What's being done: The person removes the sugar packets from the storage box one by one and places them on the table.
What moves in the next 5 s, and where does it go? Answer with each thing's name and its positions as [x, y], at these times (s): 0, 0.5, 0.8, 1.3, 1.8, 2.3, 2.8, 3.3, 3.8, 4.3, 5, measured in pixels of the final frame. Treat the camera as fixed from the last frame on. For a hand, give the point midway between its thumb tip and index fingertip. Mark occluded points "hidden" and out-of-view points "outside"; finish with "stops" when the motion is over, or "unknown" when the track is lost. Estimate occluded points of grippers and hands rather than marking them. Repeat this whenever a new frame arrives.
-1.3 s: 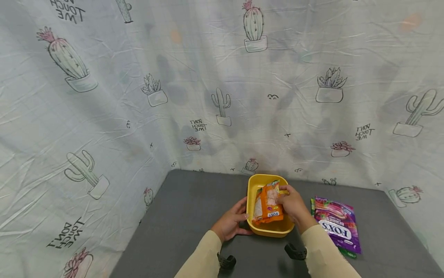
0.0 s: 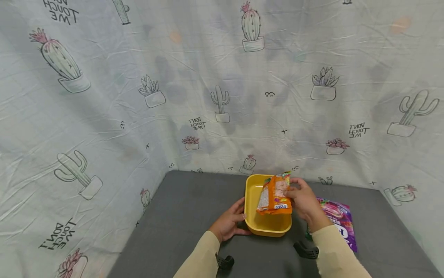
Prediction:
orange Fox's candy packet: [275, 195] [284, 194] [292, 194] [303, 195] [316, 198] [328, 203] [335, 207] [336, 212] [336, 217] stops
right hand: [285, 187] [294, 186] [302, 186] [314, 188] [328, 192] [341, 195] [349, 199] [350, 204] [352, 211] [358, 220] [357, 220]

